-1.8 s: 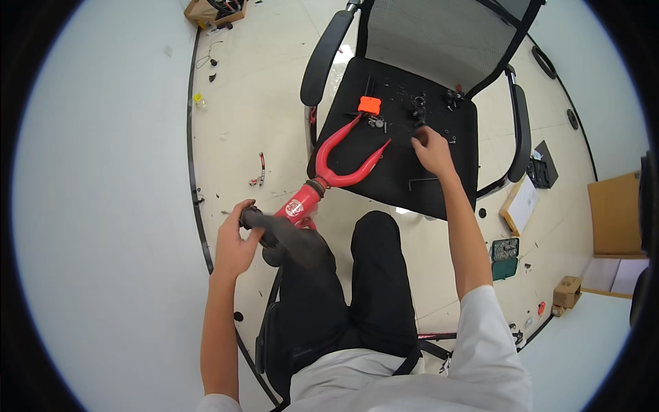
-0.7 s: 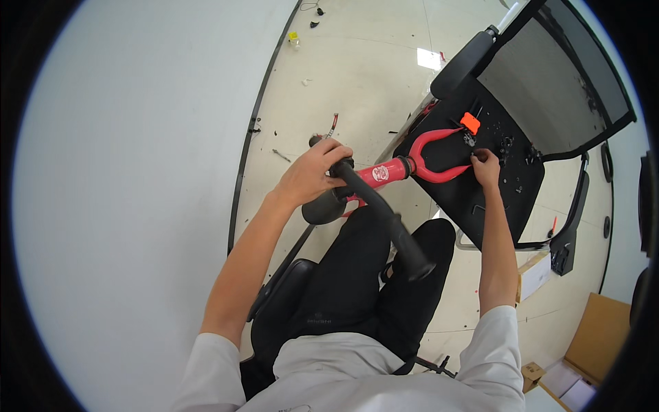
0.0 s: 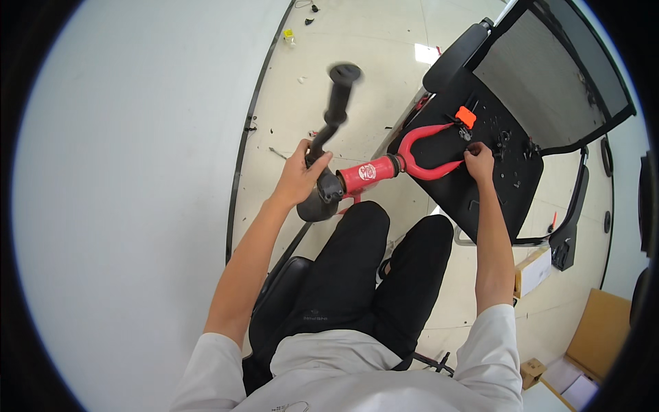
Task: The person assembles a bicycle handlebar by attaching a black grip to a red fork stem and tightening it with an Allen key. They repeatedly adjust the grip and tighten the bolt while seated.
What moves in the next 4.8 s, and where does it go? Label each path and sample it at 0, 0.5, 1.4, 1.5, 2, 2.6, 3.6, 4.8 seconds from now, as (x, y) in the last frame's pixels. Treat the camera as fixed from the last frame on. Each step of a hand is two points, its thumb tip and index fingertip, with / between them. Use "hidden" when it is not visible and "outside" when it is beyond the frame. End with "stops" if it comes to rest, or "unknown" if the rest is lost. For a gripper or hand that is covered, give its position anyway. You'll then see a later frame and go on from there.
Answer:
black handlebar with stem: (314, 163) (318, 167) (334, 186) (334, 189) (343, 187) (341, 189) stops
red bike frame with fork: (369, 172) (366, 159) (382, 171) stops
black Allen key: (475, 202) (475, 202) (475, 202) (475, 202) (475, 202) (475, 202) hidden (370, 199)
silver stem bolt: hidden hidden hidden (482, 151) (366, 175) (353, 185) stops
left hand: (330, 155)/(320, 155) (327, 145)/(327, 162) (325, 160)/(325, 164) (340, 181)/(326, 162) (354, 190)/(345, 170) (350, 192)/(346, 171) (357, 196)/(346, 173) (351, 191)/(347, 171)
right hand: (467, 151)/(469, 148) (468, 149)/(470, 147) (472, 151)/(476, 149) (477, 151)/(480, 149) (369, 179)/(372, 169) (359, 193)/(368, 189) (459, 189)/(460, 182) (380, 204)/(381, 199)

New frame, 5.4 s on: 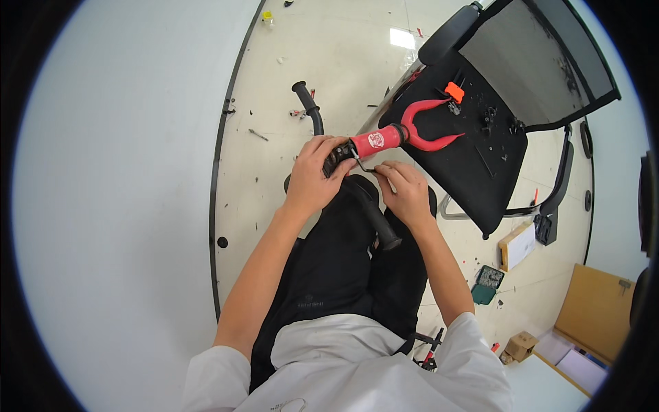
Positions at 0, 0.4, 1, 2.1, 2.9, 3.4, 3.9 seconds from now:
black Allen key: (371, 171) (368, 172) (376, 159) (339, 186) (371, 201) stops
left hand: (353, 164)/(345, 143) (352, 164)/(344, 143) (349, 164)/(346, 142) (318, 196)/(324, 190) (361, 177)/(361, 174) (361, 176)/(361, 173) (369, 174)/(365, 178)
right hand: (379, 177)/(380, 170) (368, 180)/(371, 173) (394, 143)/(398, 133) (358, 169)/(357, 170) (384, 228)/(387, 227) (384, 227)/(385, 225) (376, 232)/(378, 220)

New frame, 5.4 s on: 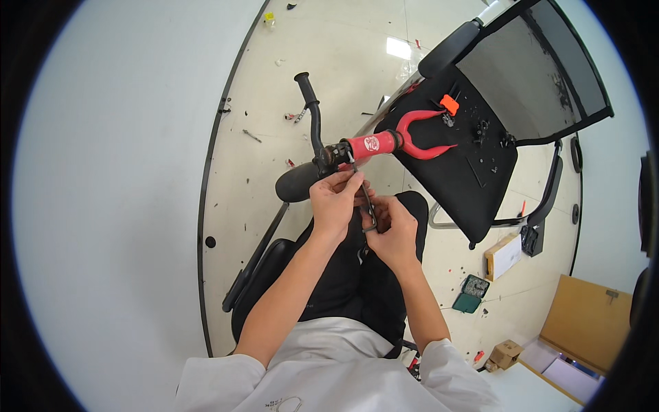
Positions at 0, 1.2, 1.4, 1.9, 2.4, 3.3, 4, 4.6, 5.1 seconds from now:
black handlebar with stem: (327, 159) (327, 159) (327, 159) (327, 159) (332, 166) (346, 197) stops
red bike frame with fork: (372, 143) (372, 143) (372, 143) (372, 143) (372, 147) (379, 168) stops
black Allen key: (369, 202) (370, 197) (369, 194) (366, 188) (363, 188) (376, 219) (377, 218) (393, 227) (394, 224)
left hand: (360, 172)/(362, 174) (357, 168)/(364, 169) (356, 167)/(365, 167) (364, 171)/(366, 171) (344, 165)/(337, 145) (357, 205)/(354, 182) stops
right hand: (365, 213)/(373, 204) (366, 214)/(370, 192) (374, 213)/(371, 195) (367, 204)/(373, 209) (361, 209)/(373, 217) (371, 217)/(369, 216) (370, 221)/(382, 216) (374, 214)/(383, 213) (374, 206)/(374, 207)

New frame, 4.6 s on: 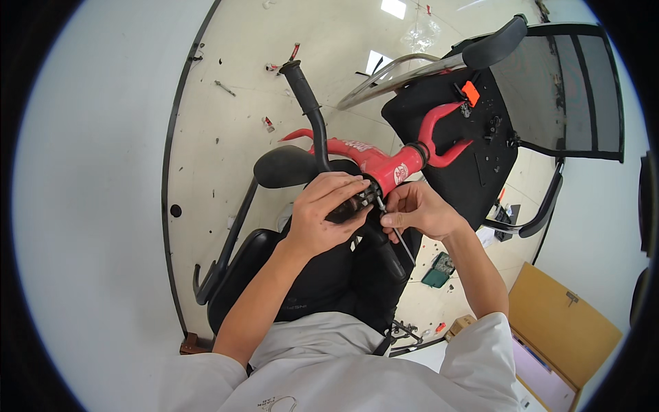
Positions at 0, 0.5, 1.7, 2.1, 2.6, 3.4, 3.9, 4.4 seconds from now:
black handlebar with stem: (348, 204) (349, 206) (332, 182) (321, 173) (322, 177) (325, 165) (323, 140) (327, 156)
red bike frame with fork: (397, 169) (399, 172) (392, 164) (380, 157) (384, 159) (385, 153) (376, 134) (385, 144)
black Allen key: (401, 239) (401, 235) (436, 238) (472, 189) hidden hidden hidden hidden
left hand: (362, 207)/(367, 182) (362, 207)/(366, 183) (340, 188)/(334, 159) (322, 185)/(316, 152) (327, 186)/(319, 158) (322, 186)/(311, 138) (316, 161)/(304, 110) (308, 180)/(310, 129)
right hand: (382, 222)/(390, 220) (381, 211)/(379, 210) (448, 210)/(437, 209) (471, 186)/(473, 186) (484, 161)/(486, 163) (465, 189)/(461, 188) (413, 224)/(407, 224) (417, 223)/(400, 223)

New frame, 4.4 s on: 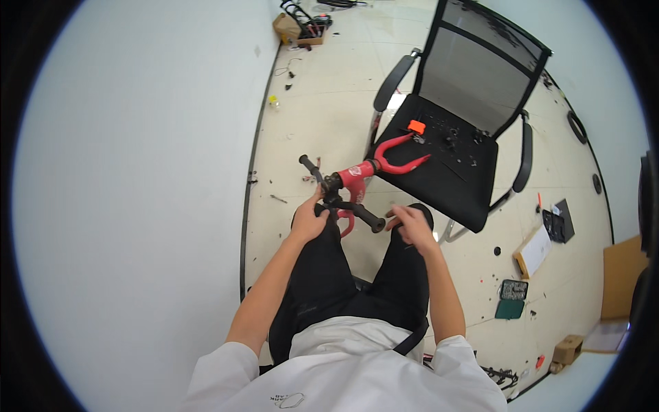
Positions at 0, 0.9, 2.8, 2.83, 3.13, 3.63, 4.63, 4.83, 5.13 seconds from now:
black handlebar with stem: (329, 193) (327, 199) (319, 208) (321, 207) (324, 207) (328, 201) (329, 205) (332, 211) (338, 211)
red bike frame with fork: (356, 173) (354, 179) (342, 185) (344, 185) (350, 190) (361, 193) (353, 185) stops
black Allen key: hidden (364, 230) (363, 239) (364, 238) (365, 248) (359, 245) (375, 243) (398, 230) (395, 240)
left hand: (326, 213)/(317, 183) (323, 181)/(333, 190) (314, 192)/(323, 196) (316, 191)/(324, 196) (320, 187)/(323, 196) (334, 187)/(328, 182) (322, 190)/(331, 202) (324, 203)/(343, 214) (330, 212)/(349, 233)
right hand: (396, 208)/(391, 218) (355, 236)/(356, 241) (353, 242)/(353, 248) (354, 242)/(354, 248) (351, 249)/(353, 252) (348, 245)/(356, 245) (374, 247)/(364, 242) (401, 222)/(382, 225) (391, 233)/(382, 238)

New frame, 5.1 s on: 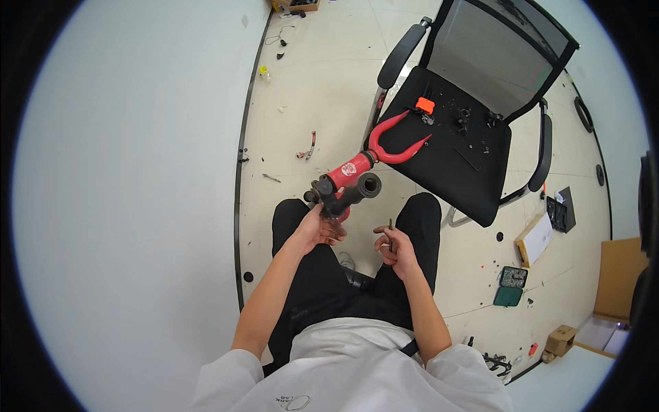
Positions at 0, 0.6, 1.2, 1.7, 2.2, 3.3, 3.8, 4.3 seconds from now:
black handlebar with stem: (329, 200) (316, 192) (309, 177) (314, 192) (313, 165) (322, 183) (314, 170) (304, 162)
red bike frame with fork: (349, 170) (345, 166) (346, 167) (344, 165) (338, 147) (346, 156) (344, 164) (344, 164)
black Allen key: (391, 235) (384, 238) (379, 235) (378, 236) (376, 234) (372, 237) stops
left hand: (320, 201)/(341, 224) (310, 178)/(320, 181) (309, 165)/(308, 161) (311, 180)/(316, 184) (314, 182)/(325, 181) (339, 197)/(319, 155) (300, 156)/(313, 161) (312, 174)/(296, 144)
right hand: (388, 227)/(377, 231) (378, 235)/(371, 237) (371, 237)/(366, 239) (372, 238)/(367, 239) (368, 238)/(364, 239) (363, 241)/(361, 242) (371, 237)/(365, 241) (363, 242)/(360, 243)

